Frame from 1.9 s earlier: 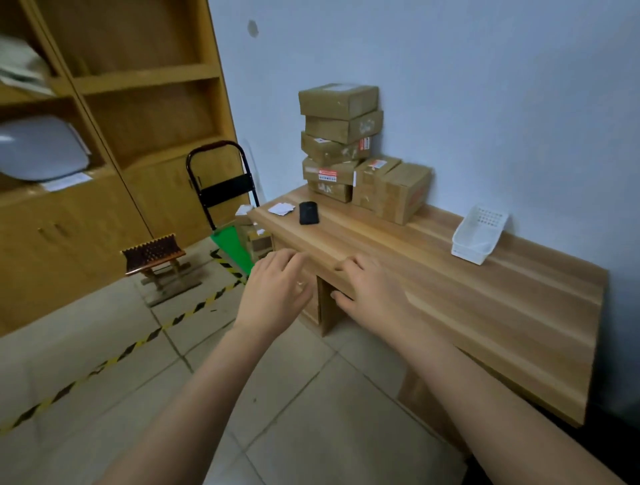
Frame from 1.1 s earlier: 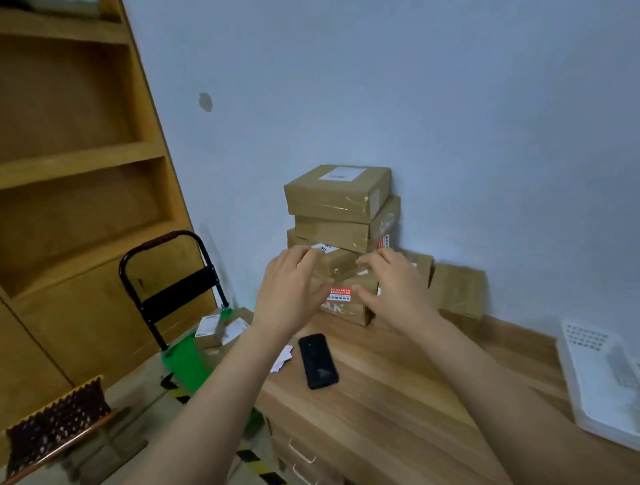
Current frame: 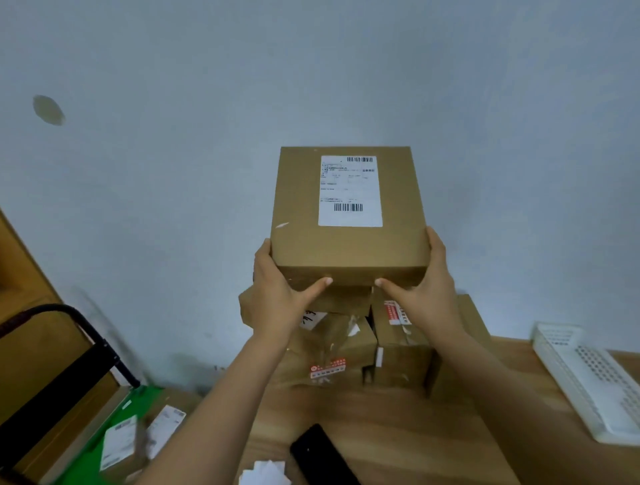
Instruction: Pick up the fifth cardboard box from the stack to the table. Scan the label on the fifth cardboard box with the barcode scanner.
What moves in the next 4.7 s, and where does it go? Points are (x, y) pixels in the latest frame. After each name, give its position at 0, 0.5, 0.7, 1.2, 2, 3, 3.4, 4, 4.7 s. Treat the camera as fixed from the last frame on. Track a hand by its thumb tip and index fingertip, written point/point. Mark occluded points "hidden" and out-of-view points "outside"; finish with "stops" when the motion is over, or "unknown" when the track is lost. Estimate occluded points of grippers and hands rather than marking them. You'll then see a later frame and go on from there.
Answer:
cardboard box with shipping label: (348, 212) (482, 368) (502, 440) outside outside stops
black handheld barcode scanner: (322, 458) (322, 458) (322, 458) (322, 458) (325, 471) (435, 422) (506, 422) (542, 409) (466, 426)
left hand: (333, 277)/(273, 237) outside/(417, 437) outside outside outside/(299, 484) (388, 440)/(383, 407) (492, 466)/(474, 433) outside/(487, 451) (446, 478)/(426, 446)
right hand: (376, 279)/(428, 226) outside/(628, 442) outside outside outside/(349, 473) (430, 453)/(457, 423) (548, 469)/(548, 425) (566, 421)/(538, 402) (506, 474)/(489, 411)

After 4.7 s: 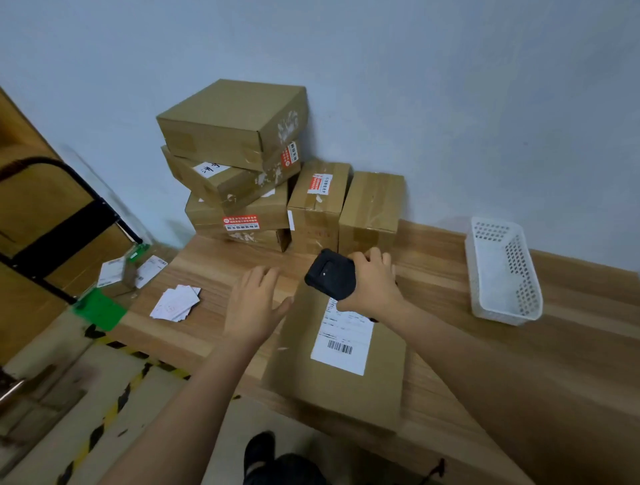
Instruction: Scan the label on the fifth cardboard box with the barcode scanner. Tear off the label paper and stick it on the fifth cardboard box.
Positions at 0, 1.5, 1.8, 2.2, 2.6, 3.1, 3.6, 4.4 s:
black handheld barcode scanner: (333, 275) (237, 287) stops
white label sticker with red print: hidden (179, 300) (180, 300) (177, 276) (244, 247) (358, 295) (394, 329) (434, 330)
left hand: (288, 301)/(278, 277) (173, 308)/(172, 294) (174, 307)/(172, 294) (167, 277)/(163, 269) (231, 263)/(233, 242) (355, 299)/(354, 275) (391, 309)/(392, 303) (448, 320)/(457, 320)
right hand: (336, 304)/(348, 262) (183, 294)/(187, 283) (188, 297)/(189, 289) (190, 266)/(191, 264) (262, 242)/(268, 239) (366, 300)/(366, 290) (405, 315)/(403, 309) (453, 322)/(452, 317)

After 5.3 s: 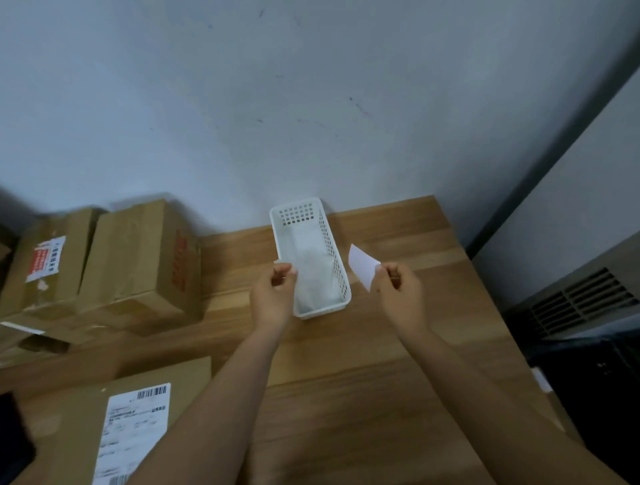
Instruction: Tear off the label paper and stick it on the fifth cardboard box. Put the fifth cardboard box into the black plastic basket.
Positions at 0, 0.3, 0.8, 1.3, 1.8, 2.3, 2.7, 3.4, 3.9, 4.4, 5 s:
cardboard box with shipping label: (130, 430) (130, 430) (130, 430) (130, 430) (130, 430) (130, 430) (130, 430) (133, 470) outside hidden outside
white label sticker with red print: (363, 266) (337, 270) (213, 355) outside outside outside outside outside outside hidden outside
left hand: (291, 269)/(290, 266) (290, 277)/(289, 272) (197, 358)/(204, 356) outside outside outside outside outside outside unknown
right hand: (380, 268)/(376, 272) (352, 273)/(348, 278) (212, 383)/(205, 367) (155, 478)/(161, 484) outside outside outside outside outside unknown

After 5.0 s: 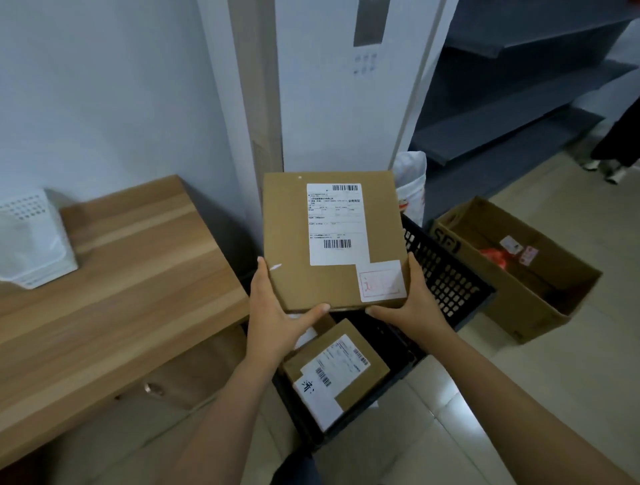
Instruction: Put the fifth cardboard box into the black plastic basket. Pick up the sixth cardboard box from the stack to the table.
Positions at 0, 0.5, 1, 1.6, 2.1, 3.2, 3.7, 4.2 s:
cardboard box with shipping label: (335, 240) (328, 248) (303, 280) (296, 299) (295, 302) (329, 298) hidden hidden
white label sticker with red print: (381, 280) (364, 269) (332, 294) (325, 313) (322, 321) hidden hidden hidden
left hand: (331, 307)/(260, 253) (339, 297)/(283, 275) (313, 321)/(272, 306) (307, 339)/(272, 320) (303, 345)/(287, 315) (244, 410)/(212, 395) unknown
right hand: (368, 311)/(393, 253) (362, 291)/(369, 245) (329, 304)/(336, 273) (322, 322)/(324, 289) (320, 326)/(306, 303) (261, 372)/(244, 358) outside unknown

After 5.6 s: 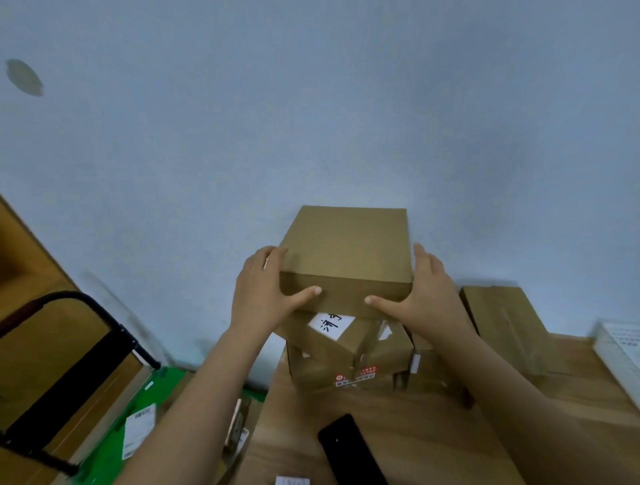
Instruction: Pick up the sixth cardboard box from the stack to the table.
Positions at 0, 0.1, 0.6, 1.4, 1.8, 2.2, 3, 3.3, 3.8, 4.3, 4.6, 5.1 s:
cardboard box with handwritten tag and torn sticker marks: (347, 258) (346, 257) (351, 237) outside outside outside outside outside outside outside outside outside
left hand: (319, 286)/(286, 248) (317, 291)/(279, 250) (320, 288)/(273, 234) outside/(508, 412) outside outside outside outside outside outside outside outside
right hand: (367, 297)/(415, 243) (366, 302)/(417, 253) (364, 298)/(403, 248) outside outside outside outside outside outside outside outside outside

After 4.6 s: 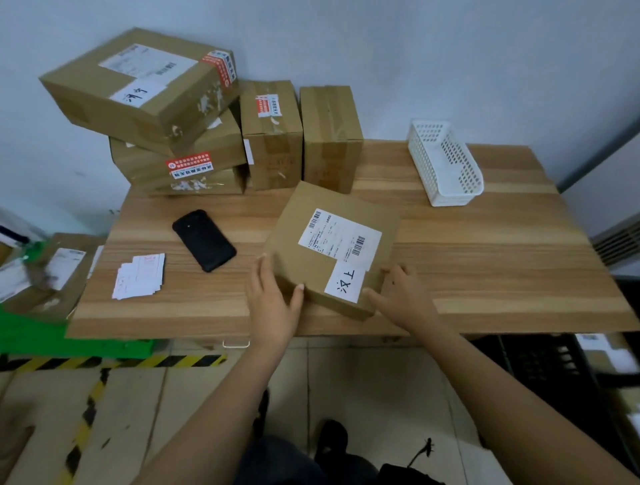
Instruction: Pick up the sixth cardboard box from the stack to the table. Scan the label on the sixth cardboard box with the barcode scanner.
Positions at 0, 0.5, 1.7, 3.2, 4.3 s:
black handheld barcode scanner: (204, 240) (204, 240) (204, 240) (338, 190) (379, 170)
left hand: (299, 285)/(265, 257) (367, 301)/(295, 264) (199, 257)/(196, 233) (296, 212)/(296, 189) (320, 233)/(314, 209)
right hand: (365, 290)/(381, 267) (377, 236)/(390, 216) (254, 254)/(252, 229) (337, 219)/(356, 181) (381, 171)/(357, 162)

